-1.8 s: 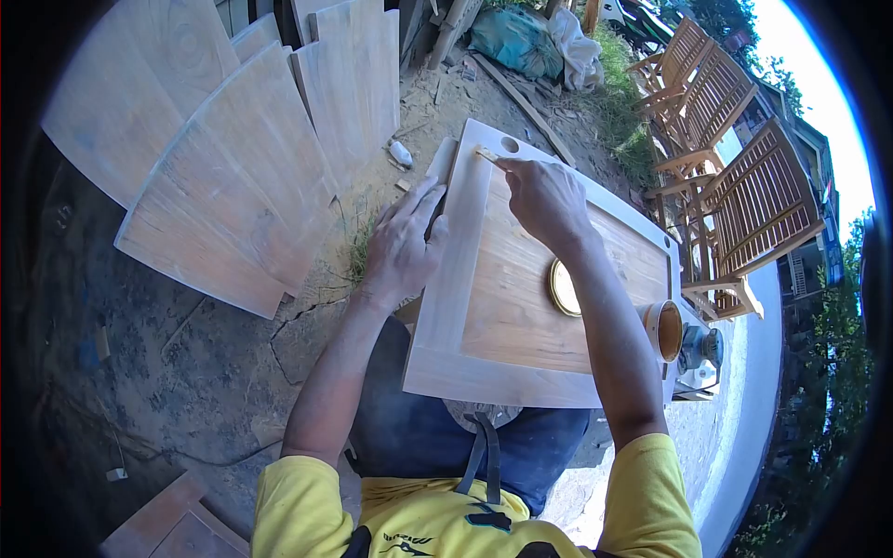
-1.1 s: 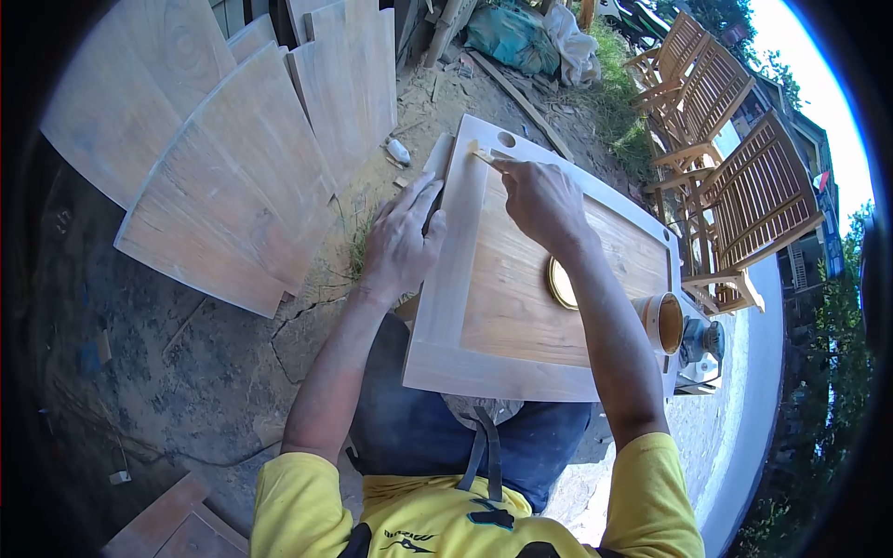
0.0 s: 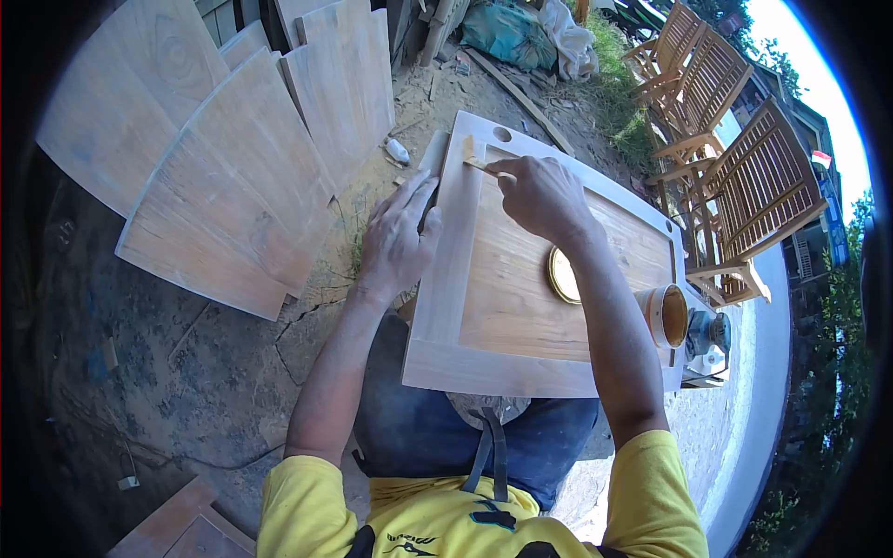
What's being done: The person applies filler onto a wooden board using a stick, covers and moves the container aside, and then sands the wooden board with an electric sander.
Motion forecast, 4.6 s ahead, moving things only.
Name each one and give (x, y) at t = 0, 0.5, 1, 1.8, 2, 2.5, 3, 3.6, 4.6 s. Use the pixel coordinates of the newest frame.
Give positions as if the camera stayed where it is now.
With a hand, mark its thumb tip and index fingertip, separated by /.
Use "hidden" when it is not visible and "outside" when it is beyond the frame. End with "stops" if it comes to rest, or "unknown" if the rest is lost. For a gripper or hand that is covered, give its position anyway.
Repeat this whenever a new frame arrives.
flat wooden stick: (480, 166) (490, 143) (483, 142) (480, 145) (478, 159) (486, 159) (523, 233) (698, 379) (704, 382)
right hand: (515, 181)/(493, 167) (518, 162)/(502, 151) (511, 162)/(500, 153) (500, 162)/(488, 152) (499, 181)/(486, 170) (514, 184)/(493, 166) (549, 254)/(533, 236) (691, 396)/(702, 375) (706, 383)/(703, 370)

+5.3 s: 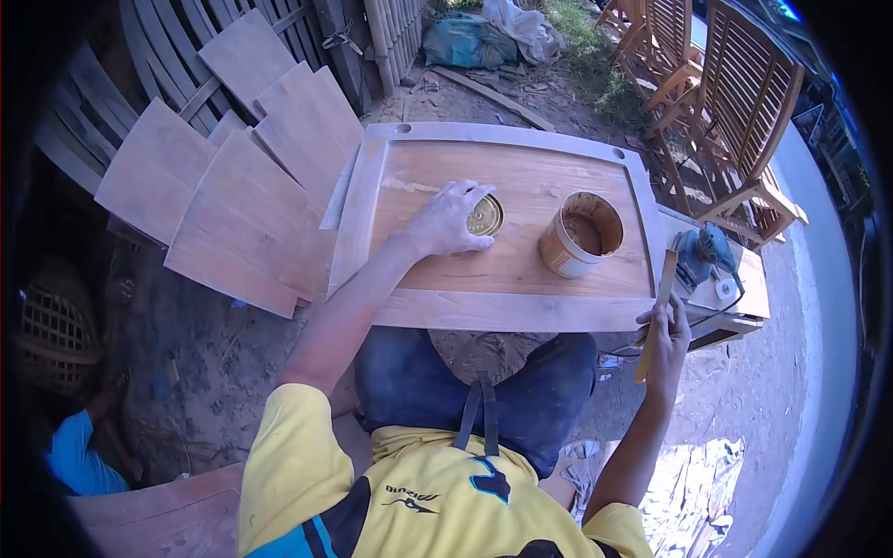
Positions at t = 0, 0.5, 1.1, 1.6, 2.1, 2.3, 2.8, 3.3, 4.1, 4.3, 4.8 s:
flat wooden stick: (657, 314) (653, 297) (605, 358) (694, 326) (598, 219) (601, 220) (800, 232) (762, 268) stops
round gold metal lid: (481, 216) (611, 232) (602, 227) (606, 227) (588, 224) (590, 223) (797, 249) (756, 270) stops
orange and white filler can: (580, 234) (580, 234) (580, 234) (580, 234) (573, 254) (576, 251) (777, 266) (742, 282) hidden hidden hidden
blue electric sander: (702, 255) (702, 255) (702, 255) (702, 255) (702, 255) (702, 255) (702, 255) (702, 255) (700, 254) (706, 271) (624, 231)
left hand: (489, 249)/(486, 186) (614, 262)/(617, 199) (613, 259)/(609, 201) (607, 258)/(614, 206) (509, 283)/(498, 214) (497, 284)/(490, 225) (495, 283)/(490, 223) (497, 285)/(490, 224) (497, 281)/(489, 226) (534, 332)/(533, 288) (334, 508)/(367, 517)
right hand: (659, 304)/(658, 288) (649, 309)/(651, 292) (582, 373)/(593, 354) (677, 326)/(680, 318) (547, 220)/(576, 186) (560, 247)/(572, 199) (783, 251)/(800, 224) (745, 263)/(763, 253) (704, 247)/(719, 221) (717, 278)/(723, 233) (624, 232)/(648, 200)

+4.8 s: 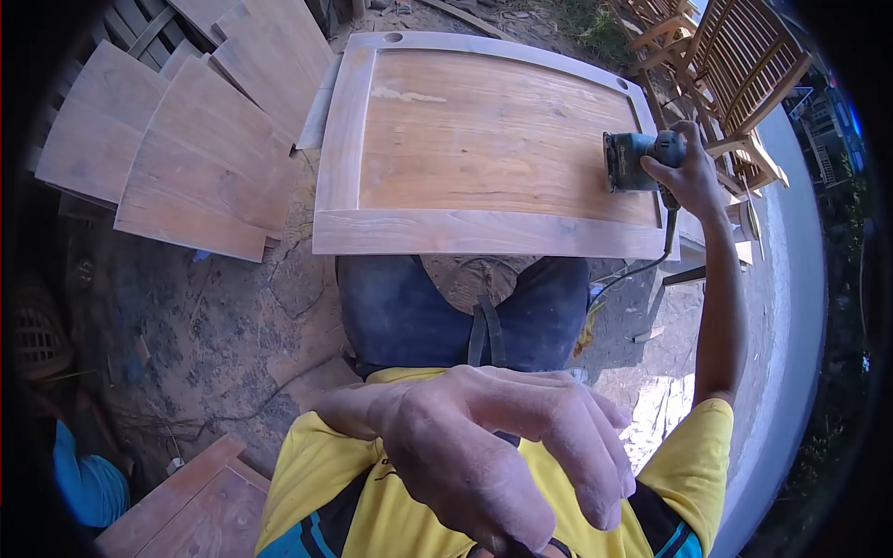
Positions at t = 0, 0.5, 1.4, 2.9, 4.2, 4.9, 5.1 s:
blue electric sander: (640, 159) (568, 119) (588, 87) (456, 55) (550, 80) (586, 103) (614, 114)
left hand: (463, 539)/(506, 531) (334, 202)/(339, 195) (338, 205)/(344, 180) (338, 207)/(345, 174) (335, 207)/(343, 183) stops
right hand: (647, 159)/(669, 132) (574, 98)/(598, 70) (587, 65)/(611, 48) (443, 31)/(487, 6) (550, 53)/(583, 38) (587, 86)/(608, 54) (616, 95)/(641, 74)

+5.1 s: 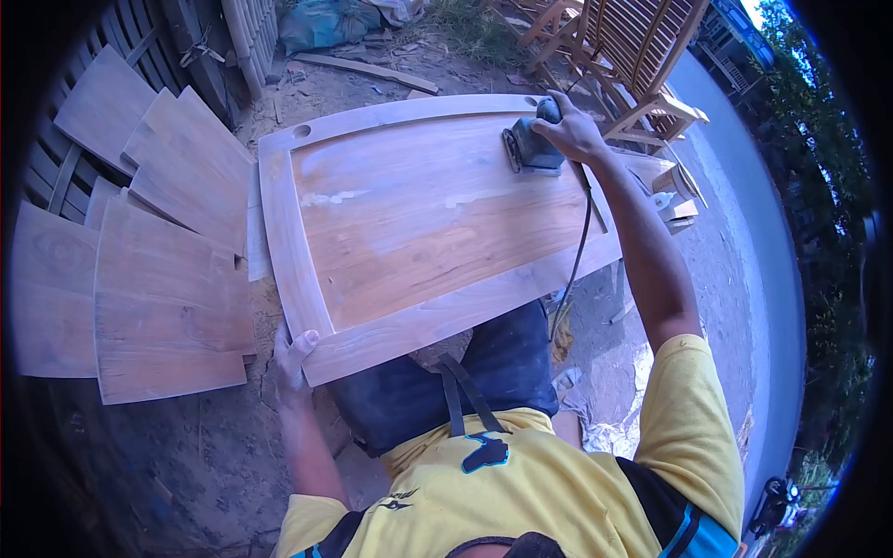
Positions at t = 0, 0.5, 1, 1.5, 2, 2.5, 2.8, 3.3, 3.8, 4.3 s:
blue electric sander: (534, 141) (429, 158) (484, 148) (348, 189) (312, 178) (333, 183) (317, 205) (351, 191) (330, 163) (526, 127)
right hand: (533, 125)/(551, 91) (413, 152)/(416, 94) (483, 135)/(487, 88) (366, 186)/(320, 149) (331, 172)/(286, 145) (352, 181)/(303, 152) (340, 200)/(287, 170) (363, 192)/(336, 139) (303, 157)/(344, 105) (518, 108)/(543, 93)

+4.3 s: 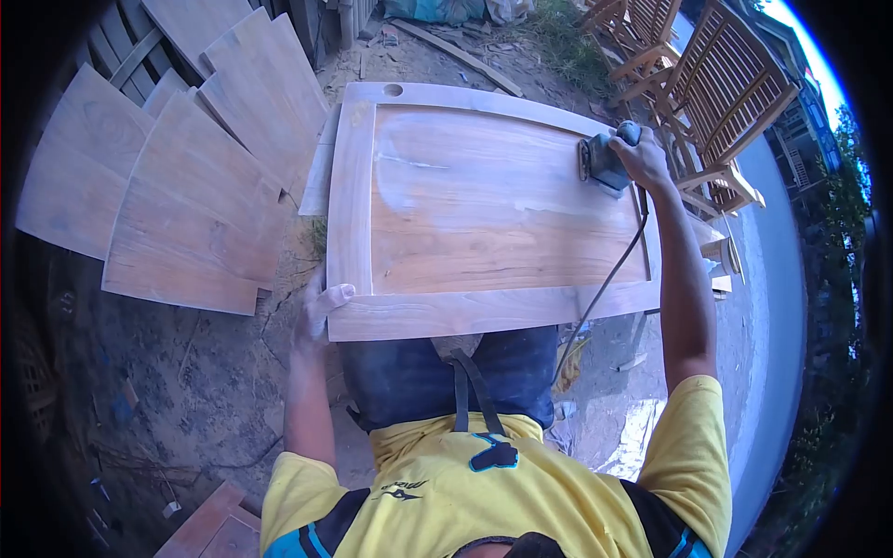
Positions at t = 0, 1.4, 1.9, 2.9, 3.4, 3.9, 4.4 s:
blue electric sander: (607, 158) (542, 182) (624, 206) (432, 219) (421, 219) (591, 203) (455, 216)
left hand: (346, 287)/(346, 254) (325, 288)/(326, 256) (334, 288)/(333, 253) (346, 287)/(349, 250) (345, 286)/(345, 254) (369, 267)/(340, 209) (501, 182)/(445, 139)
right hand: (606, 138)/(631, 131) (540, 176)/(563, 148) (632, 194)/(652, 176) (451, 226)/(418, 166) (430, 214)/(417, 148) (599, 181)/(614, 149) (543, 185)/(521, 153)

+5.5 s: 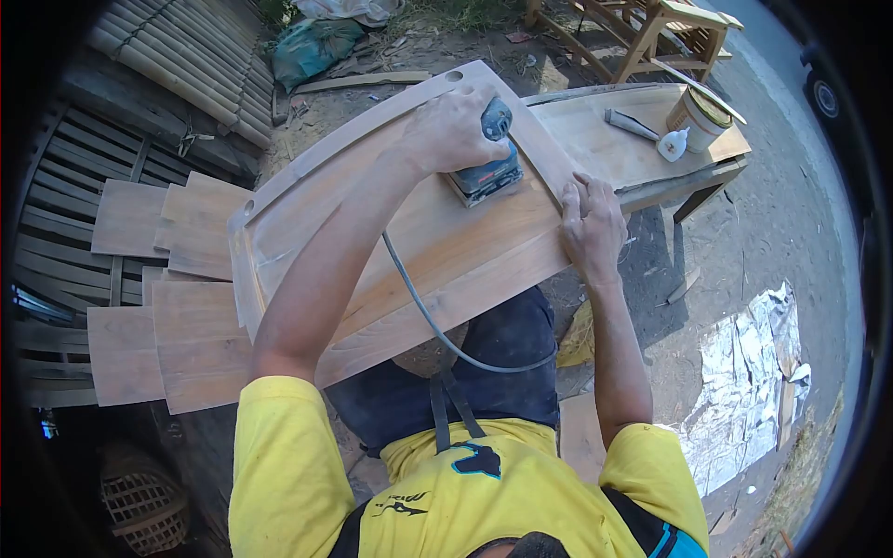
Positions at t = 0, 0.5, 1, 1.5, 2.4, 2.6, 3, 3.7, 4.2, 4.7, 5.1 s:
blue electric sander: (486, 158) (342, 242) (447, 192) (274, 271) (383, 251) (294, 288) (470, 208) (442, 238) (488, 218) (303, 296) (437, 207)
left hand: (499, 146)/(485, 103) (342, 232)/(329, 193) (469, 179)/(444, 135) (269, 260)/(247, 234) (390, 247)/(376, 199) (291, 282)/(273, 247) (492, 202)/(477, 148) (453, 234)/(439, 181) (510, 212)/(500, 156) (307, 291)/(286, 252) (458, 163)/(418, 135)
right hand: (572, 188)/(578, 176) (572, 190)/(580, 177) (573, 188)/(581, 173) (566, 186)/(577, 172) (579, 186)/(584, 170) (578, 184)/(583, 169) (578, 181)/(581, 168) (587, 180)/(588, 171) (590, 179)/(588, 169) (586, 178)/(588, 168) (477, 145)/(502, 124)

